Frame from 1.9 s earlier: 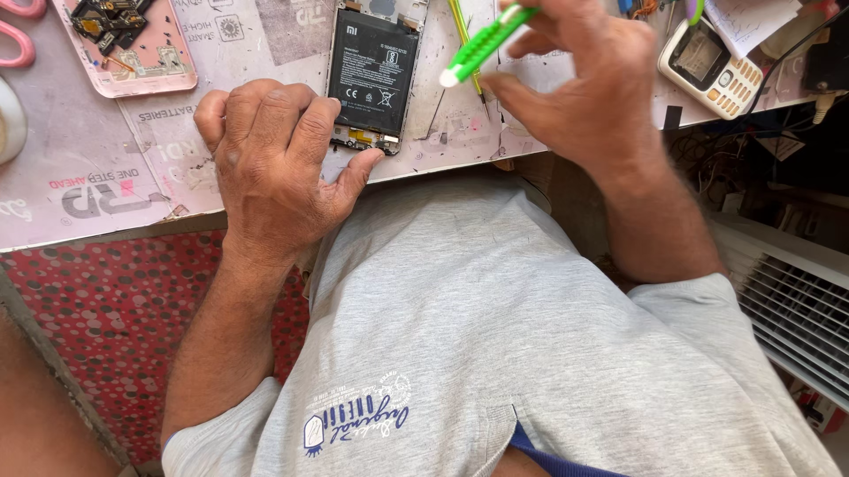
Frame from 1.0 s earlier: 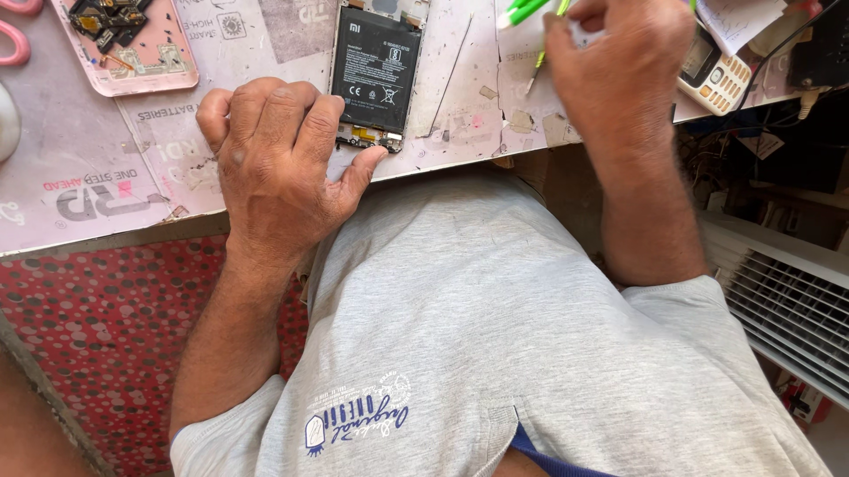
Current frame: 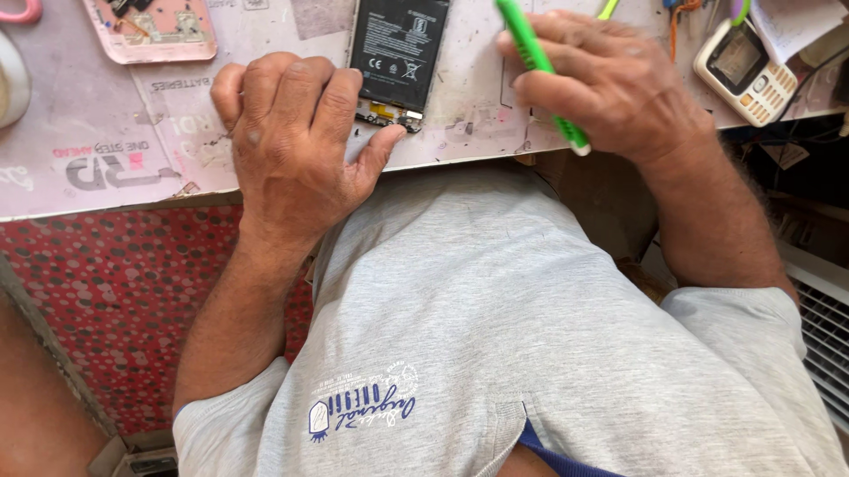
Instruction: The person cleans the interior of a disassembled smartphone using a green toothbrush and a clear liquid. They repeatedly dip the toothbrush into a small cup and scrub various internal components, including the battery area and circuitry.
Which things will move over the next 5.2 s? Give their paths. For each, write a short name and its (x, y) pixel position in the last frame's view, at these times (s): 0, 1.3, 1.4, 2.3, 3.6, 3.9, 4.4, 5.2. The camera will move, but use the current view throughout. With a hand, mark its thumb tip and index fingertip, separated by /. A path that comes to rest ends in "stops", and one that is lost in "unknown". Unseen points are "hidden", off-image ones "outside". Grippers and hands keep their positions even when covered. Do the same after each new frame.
green utility knife: (537, 69) (541, 129) (554, 126) (579, 97) (620, 88) (589, 92) (565, 93) (571, 103)
opened smartphone with black battery: (399, 40) (399, 40) (399, 40) (399, 40) (410, 25) (405, 7) outside outside
left hand: (395, 135)/(350, 85) (398, 152)/(358, 103) (388, 149)/(357, 102) (449, 49)/outside outside outside outside (384, 8)/outside
right hand: (520, 87)/(529, 81) (525, 107)/(524, 97) (531, 106)/(537, 96) (541, 103)/(556, 74) (624, 97)/(614, 56) (582, 87)/(587, 65) (549, 90)/(569, 69) (566, 96)/(582, 71)

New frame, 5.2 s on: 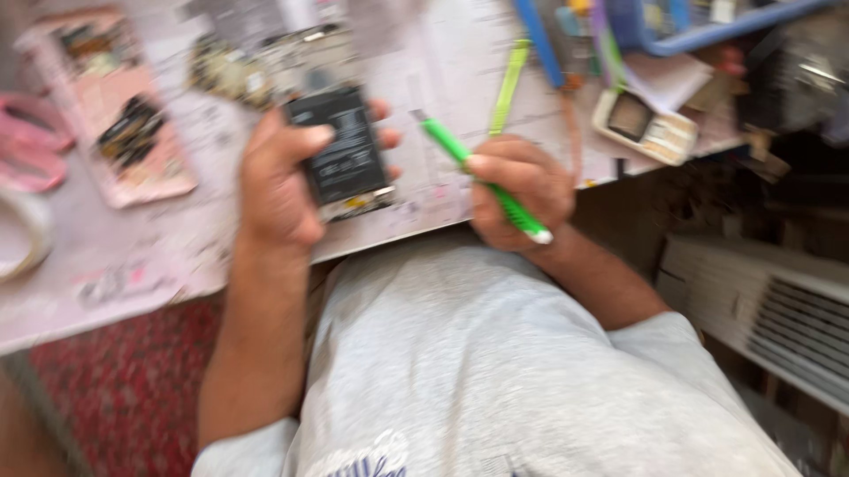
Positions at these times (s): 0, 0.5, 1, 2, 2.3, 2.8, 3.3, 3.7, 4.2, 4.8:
green utility knife: (483, 178) (452, 206) (449, 199) (460, 189) (482, 165) (474, 209) (444, 237) (449, 228) (430, 240) (420, 237)
opened smartphone with black battery: (329, 125) (332, 128) (331, 128) (336, 130) (339, 131) (339, 133) (347, 145) (349, 145) (344, 142) (340, 140)
left hand: (319, 133)/(341, 90) (332, 146)/(343, 91) (336, 148)/(339, 92) (339, 144)/(342, 98) (334, 144)/(337, 89) (329, 137)/(339, 97) (317, 130)/(355, 112) (319, 130)/(360, 112) (310, 123)/(354, 102) (303, 115)/(352, 101)
right hand: (479, 172)/(482, 154) (444, 199)/(443, 184) (442, 194)/(442, 175) (448, 172)/(448, 165) (480, 162)/(475, 150) (508, 208)/(477, 227) (425, 238)/(414, 234) (430, 231)/(420, 227) (420, 252)/(404, 241) (412, 249)/(403, 246)

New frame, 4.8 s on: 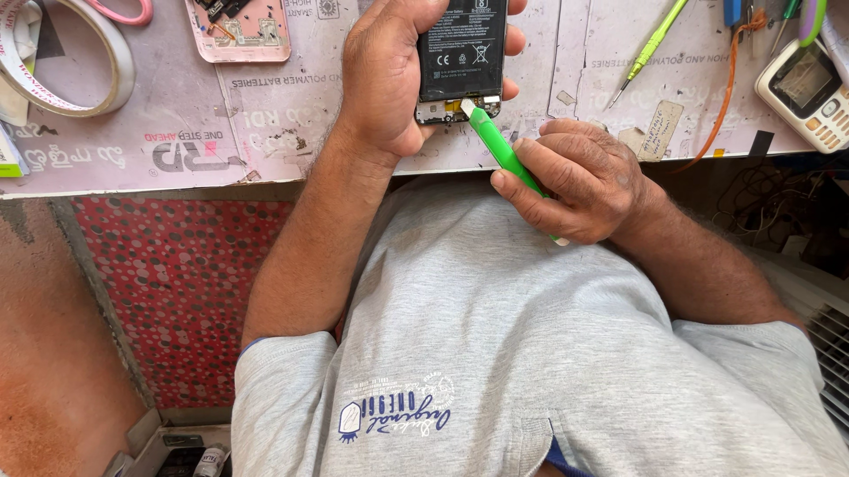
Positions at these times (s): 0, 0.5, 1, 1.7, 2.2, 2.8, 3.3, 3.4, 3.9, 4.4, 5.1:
green utility knife: (515, 172) (528, 176) (520, 176) (497, 177) (487, 173) (525, 191) (704, 114) (697, 102) (656, 118) (627, 124) (624, 138)
opened smartphone with black battery: (463, 32) (467, 30) (471, 34) (468, 30) (465, 28) (475, 34) (482, 24) (481, 24) (487, 35) (487, 36) (470, 35)
left hand: outside outside outside outside outside outside (425, 10)/(520, 3) (424, 9)/(524, 6) (432, 23)/(523, 22) (429, 28)/(523, 21) (417, 5)/outside
right hand: (499, 184)/(495, 178) (506, 187)/(499, 175) (491, 181)/(491, 171) (480, 188)/(473, 175) (475, 178)/(469, 176) (503, 193)/(506, 182) (666, 110)/(700, 83) (654, 82)/(689, 71) (613, 114)/(645, 91) (594, 128)/(622, 93) (598, 130)/(626, 104)

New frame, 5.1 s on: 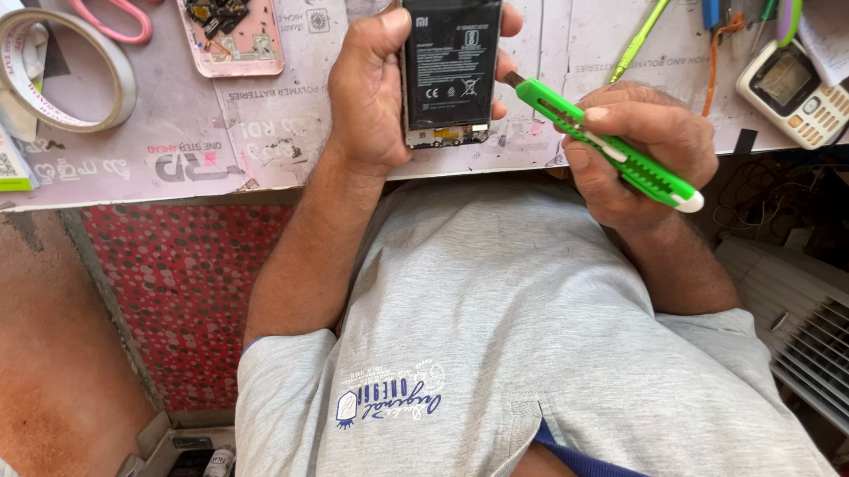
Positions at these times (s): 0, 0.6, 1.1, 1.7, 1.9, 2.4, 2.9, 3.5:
green utility knife: (605, 142) (607, 133) (602, 129) (617, 118) (623, 121) (700, 75) (709, 90) (672, 68)
opened smartphone with black battery: (452, 46) (464, 31) (470, 24) (467, 23) (467, 22) (464, 20) (476, 29) (480, 5)
left hand: (400, 20)/(477, 7) (431, 49)/(492, 9) (445, 49)/outside (445, 47)/outside (439, 44)/outside (445, 36)/outside (461, 33)/(447, 2) (441, 1)/outside
right hand: (580, 134)/(605, 109) (555, 127)/(578, 103) (550, 114)/(573, 93) (560, 107)/(589, 84) (570, 110)/(600, 86) (635, 61)/(670, 41) (640, 68)/(683, 54) (622, 72)/(634, 37)

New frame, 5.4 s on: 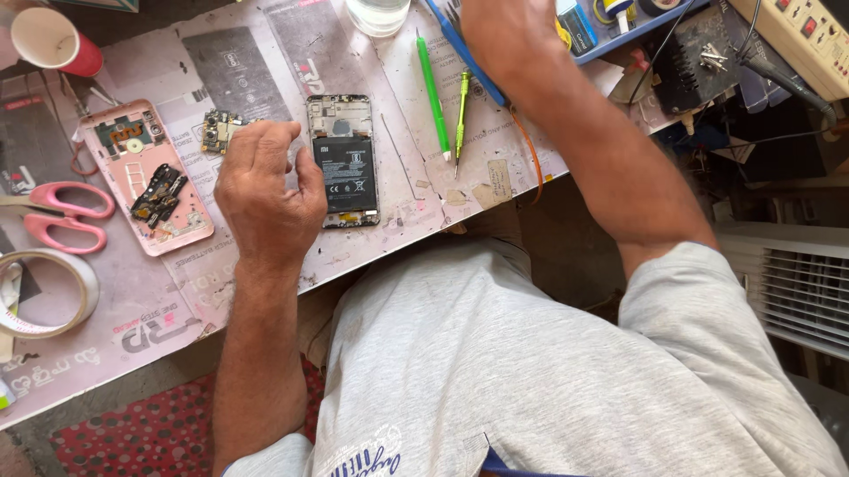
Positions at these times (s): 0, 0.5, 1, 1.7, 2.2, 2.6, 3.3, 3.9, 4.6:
green and purple toothbrush: hidden outside (509, 66) (421, 71) (436, 39) (418, 25) (404, 20) (433, 147) (416, 148)
left hand: (303, 147)/(298, 127) (302, 156)/(292, 134) (292, 150)/(272, 127) outside outside outside outside (350, 175)/(270, 133) (371, 178)/(278, 138)

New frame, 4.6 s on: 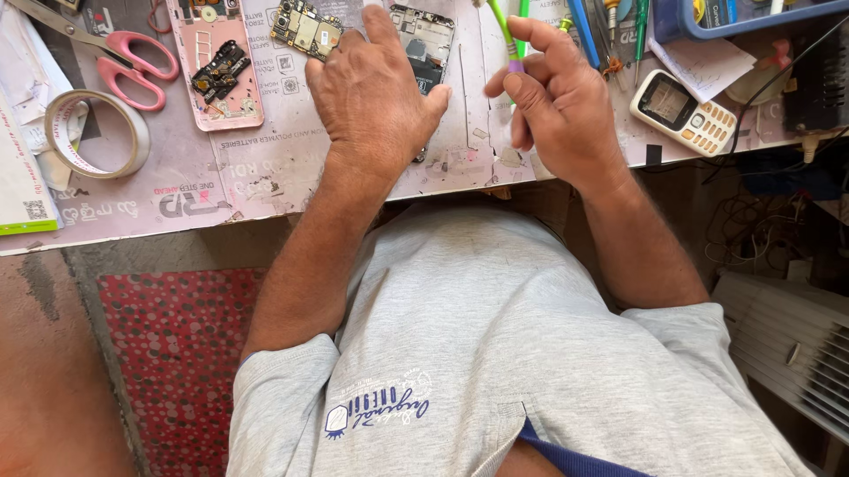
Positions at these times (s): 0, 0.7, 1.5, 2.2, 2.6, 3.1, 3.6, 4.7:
opened smartphone with black battery: (423, 73) (415, 75) (408, 133) (414, 157) (416, 160) (409, 164) (413, 175) (416, 185)
green and purple toothbrush: (513, 56) (499, 71) (485, 99) (499, 121) (499, 130) (520, 129) (515, 106) (530, 144)
left hand: (444, 92)/(364, 15) (423, 84)/(385, 44) (390, 73)/(415, 13) (379, 108)/(418, 65) (397, 131)/(419, 90) (410, 143)/(431, 101) (430, 151)/(443, 115) (425, 133)/(434, 115)
right hand: (507, 77)/(508, 24) (518, 66)/(480, 38) (450, 143)/(456, 60) (468, 173)/(479, 75) (464, 184)/(479, 92) (453, 161)/(510, 66) (452, 133)/(504, 38) (505, 163)/(520, 118)

